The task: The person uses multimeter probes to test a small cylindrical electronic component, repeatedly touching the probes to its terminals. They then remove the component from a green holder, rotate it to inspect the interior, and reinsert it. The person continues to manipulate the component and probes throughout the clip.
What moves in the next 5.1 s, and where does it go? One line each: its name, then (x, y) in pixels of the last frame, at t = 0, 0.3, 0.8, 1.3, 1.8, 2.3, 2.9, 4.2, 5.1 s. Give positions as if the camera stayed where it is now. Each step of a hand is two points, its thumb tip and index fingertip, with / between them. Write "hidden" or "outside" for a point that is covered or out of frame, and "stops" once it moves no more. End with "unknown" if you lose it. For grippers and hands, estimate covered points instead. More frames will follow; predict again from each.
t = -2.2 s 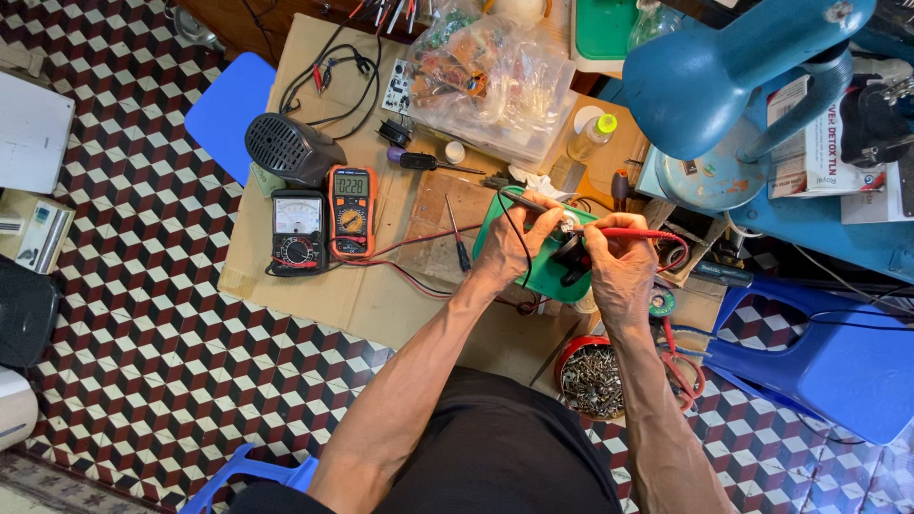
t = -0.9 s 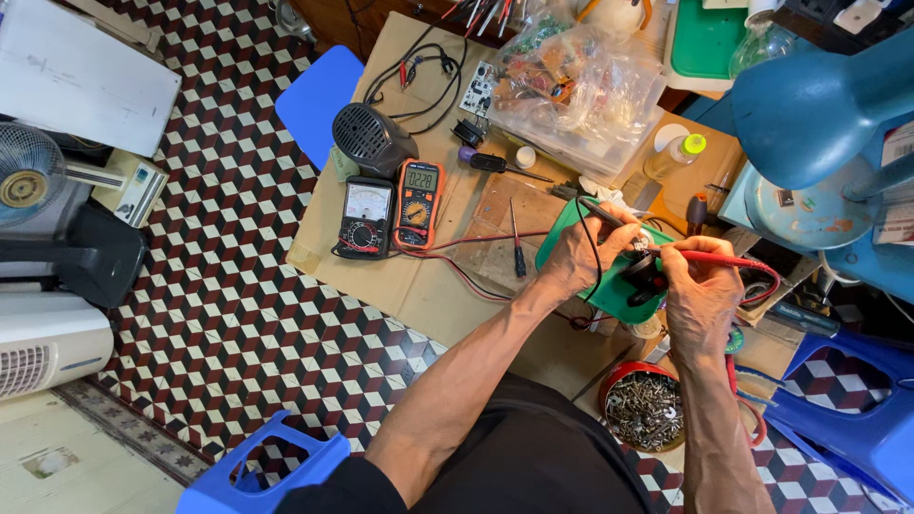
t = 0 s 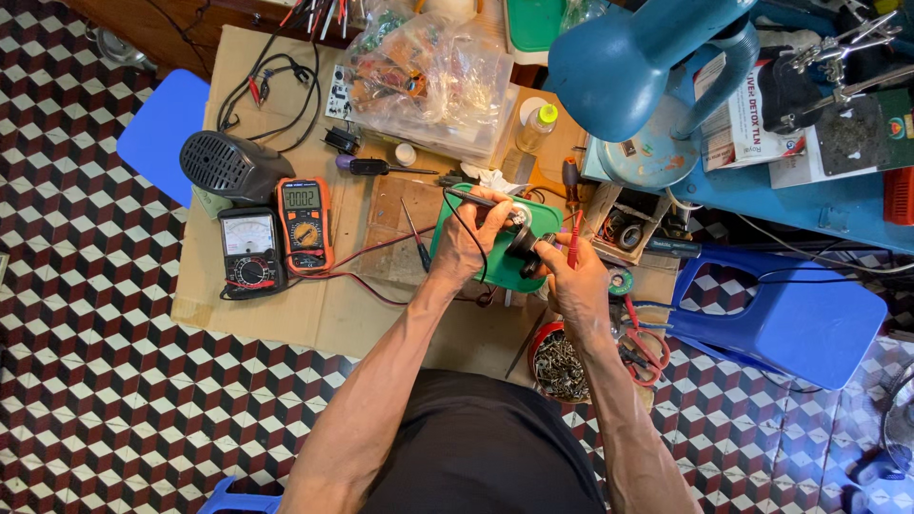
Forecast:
red multimeter probe: (574, 246) (569, 254) (598, 251) (597, 210) (579, 212) (575, 213) (565, 215) (571, 216) (573, 221)
right hand: (542, 247)/(553, 237) (539, 254)/(553, 236) (571, 246)/(573, 242) (591, 198)/(580, 198) (545, 210)/(558, 207) (540, 214)/(553, 209) stops

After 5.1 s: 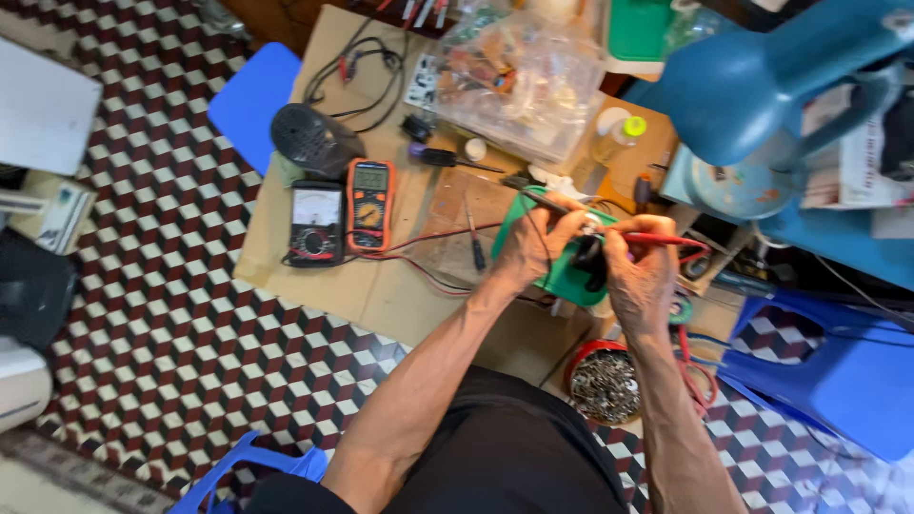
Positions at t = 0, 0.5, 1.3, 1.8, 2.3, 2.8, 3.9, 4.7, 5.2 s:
red multimeter probe: (650, 238) (676, 264) (631, 265) (691, 284) (659, 233) (654, 229) (644, 230) (639, 227) (680, 248)
right hand: (612, 229)/(627, 227) (645, 260)/(638, 259) (603, 261)/(602, 278) (731, 240)/(681, 248) (623, 230)/(636, 219) (616, 225)/(629, 223) (607, 225)/(624, 220) (605, 226)/(620, 221) (658, 235)/(653, 232)

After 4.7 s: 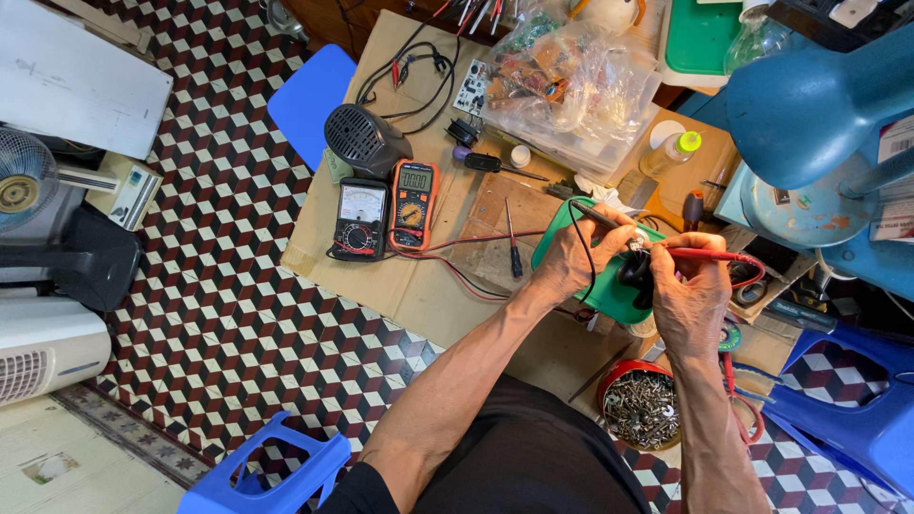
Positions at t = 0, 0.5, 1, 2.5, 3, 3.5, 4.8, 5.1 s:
red multimeter probe: (695, 253) (740, 279) (696, 290) (728, 267) (713, 264) (712, 266) (703, 259) (704, 258)
right hand: (658, 248)/(676, 244) (718, 263)/(712, 259) (668, 285)/(669, 295) (687, 253)/(706, 247) (669, 253)/(693, 252) (669, 256)/(693, 253) (663, 250)/(687, 248) (662, 250)/(685, 247)

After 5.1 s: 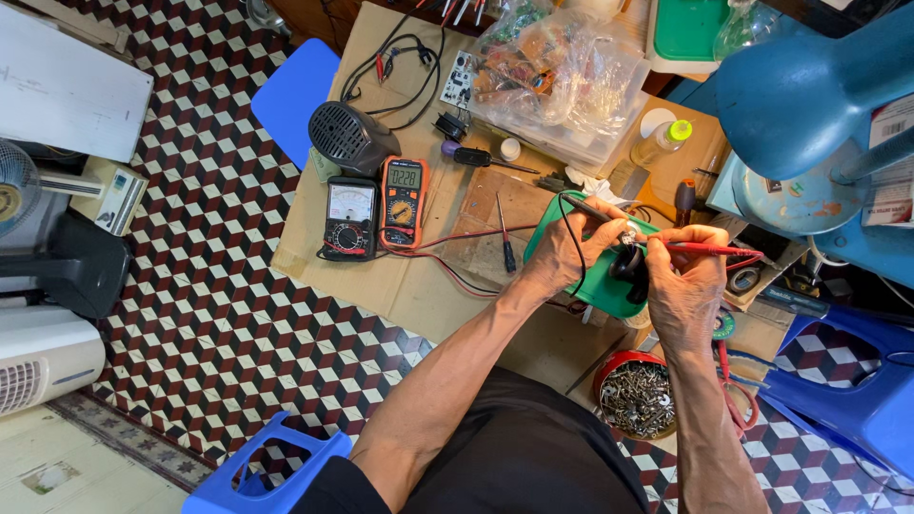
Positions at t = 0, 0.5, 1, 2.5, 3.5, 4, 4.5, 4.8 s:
red multimeter probe: (695, 247) (695, 249) (696, 249) (679, 275) (745, 267) (713, 248) stops
right hand: (653, 240)/(677, 236) (653, 241)/(677, 236) (655, 242)/(677, 238) (653, 282)/(653, 294) (748, 251)/(735, 259) (669, 244)/(695, 238) stops

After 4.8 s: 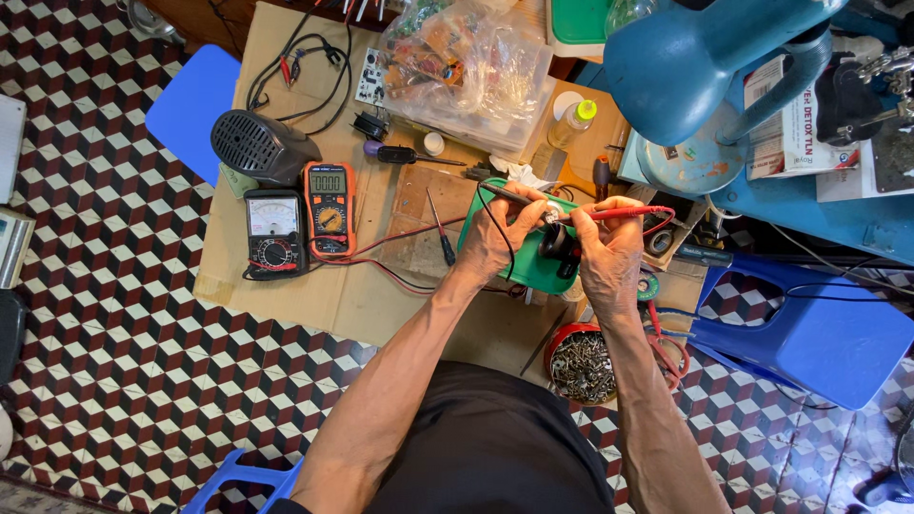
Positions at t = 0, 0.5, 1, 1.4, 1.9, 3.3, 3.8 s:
red multimeter probe: (617, 213) (618, 212) (614, 210) (609, 211) (610, 210) (606, 208) (660, 256)
right hand: (579, 212)/(599, 204) (579, 213)/(601, 206) (576, 208)/(599, 201) (575, 211)/(597, 203) (575, 209)/(595, 203) (573, 210)/(590, 206) (624, 254)/(621, 244)

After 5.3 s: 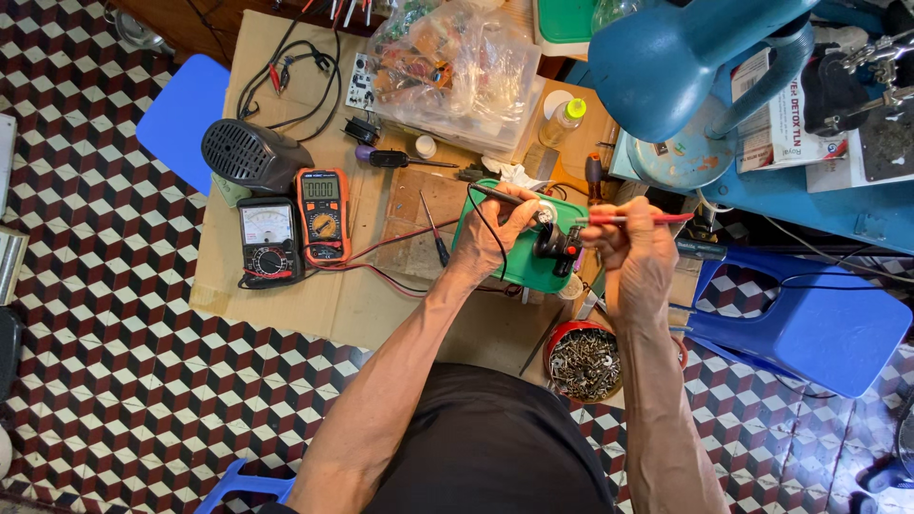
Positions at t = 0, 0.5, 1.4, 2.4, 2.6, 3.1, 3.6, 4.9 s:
red multimeter probe: (636, 218) (614, 219) (609, 219) stops
right hand: (637, 206)/(623, 212) (578, 216)/(598, 209) (573, 217)/(591, 209) (568, 218)/(584, 213) (568, 218)/(584, 213) (580, 216)/(598, 210) (576, 214)/(597, 208) (570, 220)/(588, 215)

